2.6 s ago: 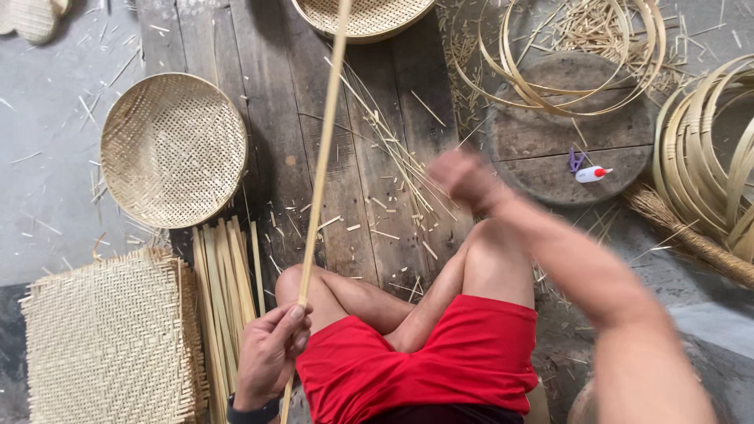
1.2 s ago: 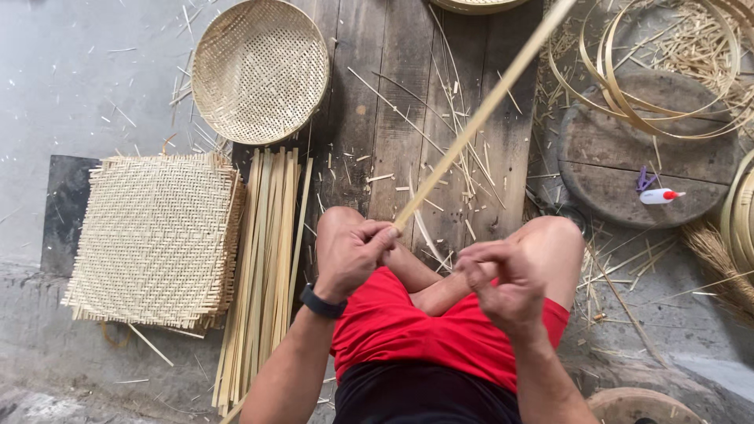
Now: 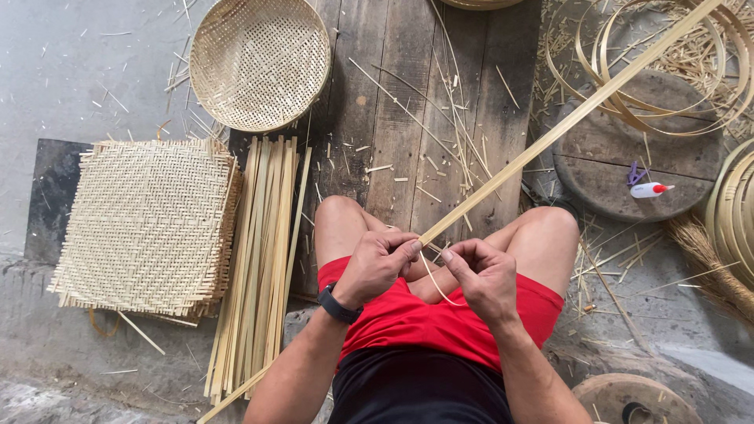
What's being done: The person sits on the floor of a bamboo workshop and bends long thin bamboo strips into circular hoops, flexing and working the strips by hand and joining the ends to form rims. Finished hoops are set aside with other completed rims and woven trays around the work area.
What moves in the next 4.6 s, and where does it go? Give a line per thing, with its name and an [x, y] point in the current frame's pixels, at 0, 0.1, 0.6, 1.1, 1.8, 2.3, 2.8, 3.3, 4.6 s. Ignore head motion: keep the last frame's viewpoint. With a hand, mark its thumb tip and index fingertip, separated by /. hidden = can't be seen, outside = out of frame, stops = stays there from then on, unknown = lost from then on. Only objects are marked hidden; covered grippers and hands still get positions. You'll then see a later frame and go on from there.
long flat bamboo strip: [454, 216] [454, 218] [463, 234] [469, 221] [466, 250] [444, 211] [479, 264] [482, 212] [426, 225]
thin bamboo binding strip: [438, 286] [439, 286] [431, 218] [443, 203] [335, 176] [326, 166] [506, 141] [354, 204] [431, 242]
left hand: [417, 245]/[425, 245] [417, 246]/[426, 248] [426, 254]/[433, 249] [419, 247]/[422, 247] [424, 269]/[437, 265] [413, 239]/[416, 233] [442, 275]/[444, 281] [419, 242]/[419, 246] [408, 234]/[411, 246]
right hand: [448, 255]/[447, 256] [448, 254]/[448, 254] [448, 243]/[468, 221] [456, 247]/[449, 254] [417, 258]/[426, 254] [413, 258]/[417, 254] [416, 208]/[406, 215] [419, 243]/[417, 240] [434, 240]/[436, 236]

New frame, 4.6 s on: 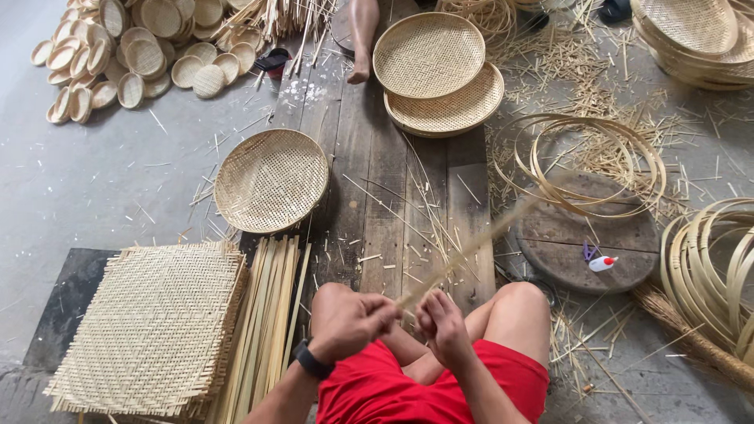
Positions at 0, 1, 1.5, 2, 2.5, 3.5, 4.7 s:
long flat bamboo strip: [408, 300] [405, 265] [63, 144] [323, 276] [342, 290] [398, 278] [407, 265]
thin bamboo binding strip: [412, 314] [457, 212] [407, 276] [380, 178] [383, 197] hidden [407, 294]
left hand: [393, 309]/[397, 321] [397, 289]/[395, 271] [95, 159]/[92, 138] [365, 271]/[370, 260] [382, 296]/[389, 293] [382, 294]/[385, 290] [400, 283]/[393, 282]
right hand: [414, 312]/[417, 309] [424, 287]/[416, 289] [413, 292]/[402, 294] [358, 255]/[361, 246] [370, 268]/[382, 268] [404, 294]/[400, 283] [422, 282]/[412, 287]

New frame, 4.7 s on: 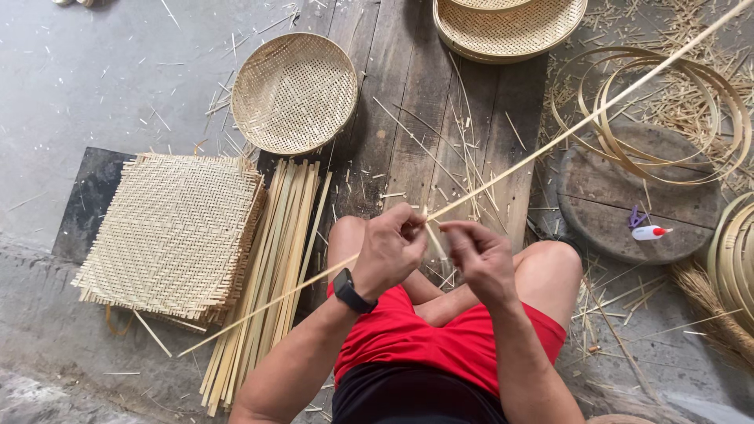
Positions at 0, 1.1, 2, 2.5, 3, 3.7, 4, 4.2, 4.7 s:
long flat bamboo strip: [442, 212] [464, 251] [509, 273] [483, 285] [426, 291] [436, 283] stops
thin bamboo binding strip: [436, 241] [436, 226] outside outside outside [596, 220] [579, 225] [577, 235] [590, 238]
left hand: [431, 230]/[423, 228] [452, 257]/[439, 253] [408, 264]/[401, 253] [202, 242]/[209, 231] [262, 136]/[283, 149] [440, 212]/[429, 223] [438, 224]/[429, 233] [448, 241]/[448, 254] [410, 260]/[416, 278]
right hand: [454, 231]/[441, 235] [434, 219]/[436, 223] outside outside [580, 182]/[584, 151] [526, 236]/[479, 217] [503, 241]/[459, 231] [497, 251]/[457, 243] [506, 263]/[521, 255]

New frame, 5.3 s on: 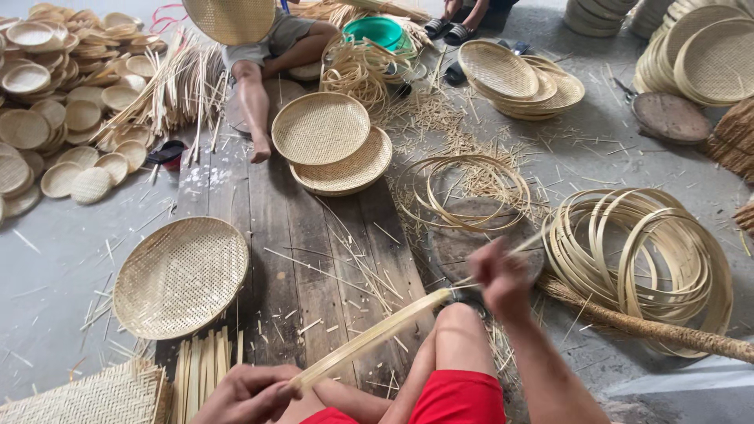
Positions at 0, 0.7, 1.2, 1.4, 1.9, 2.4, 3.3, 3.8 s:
long flat bamboo strip: [371, 337] [341, 285] [389, 329] [379, 329] [382, 326] [352, 301] [285, 215] [280, 202]
thin bamboo binding strip: [518, 247] [426, 286] [346, 319] [412, 235] [412, 260] [487, 242] [391, 301] [385, 304]
left hand: [290, 387]/[298, 396] [300, 366]/[311, 365] [315, 389]/[323, 401] [305, 392]/[317, 397] [308, 387]/[321, 389] [301, 378]/[316, 375] [228, 294]/[248, 292] [215, 289]/[233, 292]
right hand: [500, 252]/[487, 277] [469, 290]/[487, 274] [356, 341]/[394, 303] [354, 334]/[388, 299] [422, 282]/[431, 259] [494, 245]/[473, 236] [417, 319]/[412, 315] [410, 319]/[405, 318]

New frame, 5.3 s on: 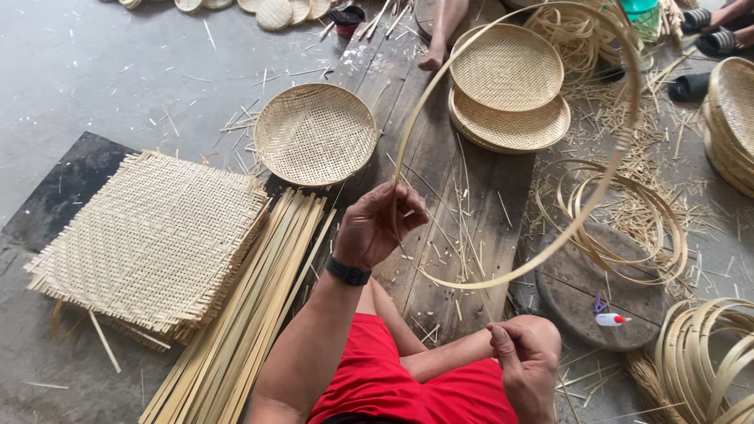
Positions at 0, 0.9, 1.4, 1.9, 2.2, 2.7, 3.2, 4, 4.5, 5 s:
long flat bamboo strip: [516, 147] [524, 201] [536, 256] [521, 256] [527, 242] [526, 239] [523, 286] [521, 344] [458, 269] [501, 291]
thin bamboo binding strip: [489, 316] [490, 276] [459, 276] [458, 285] [486, 313] [480, 305] hidden hidden [411, 289] hidden
left hand: [384, 183]/[402, 193] [459, 273]/[474, 271] [458, 306]/[467, 309] [455, 311]/[463, 317] [457, 302]/[465, 310] [458, 298]/[467, 301] [461, 322]/[465, 328] [467, 383]/[461, 387] [441, 328]/[449, 325] [428, 341]/[434, 343]
right hand: [498, 332]/[492, 325] [504, 284]/[501, 276] [468, 298]/[468, 301] [464, 304]/[467, 308] [493, 310]/[491, 303] [493, 318]/[495, 319] [479, 321]/[493, 307] [480, 313]/[473, 323] [455, 336]/[460, 322] [466, 314]/[462, 319]

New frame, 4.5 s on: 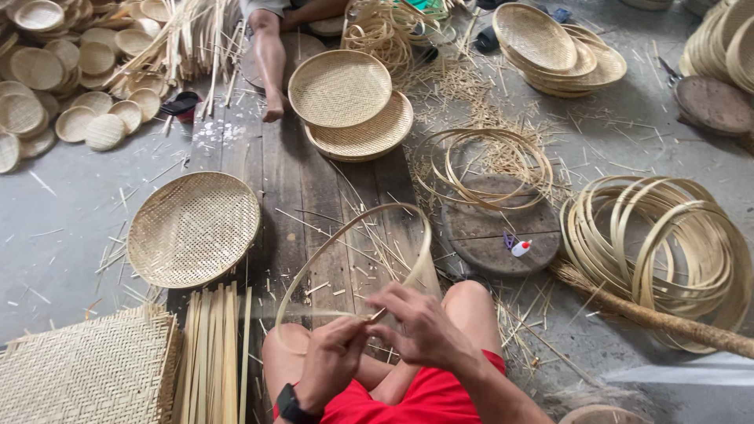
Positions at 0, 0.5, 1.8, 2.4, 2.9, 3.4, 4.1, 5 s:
long flat bamboo strip: [357, 271] [404, 268] [402, 256] [417, 270] [344, 273] [416, 288] [378, 345] [268, 389]
thin bamboo binding strip: [318, 313] hidden [318, 313] hidden hidden hidden hidden [373, 293]
left hand: [367, 331]/[374, 323] [365, 349]/[372, 347] [358, 332]/[366, 325] [377, 348]/[386, 345] [358, 337]/[362, 322] [348, 316]/[338, 300] [351, 319]/[355, 318] [369, 285]/[376, 279]
right hand: [378, 331]/[375, 316] [385, 305]/[385, 311] [357, 317]/[360, 319] [377, 309]/[373, 317] [367, 333]/[364, 327] [345, 308]/[331, 307] [354, 308]/[357, 306] [381, 295]/[380, 291]

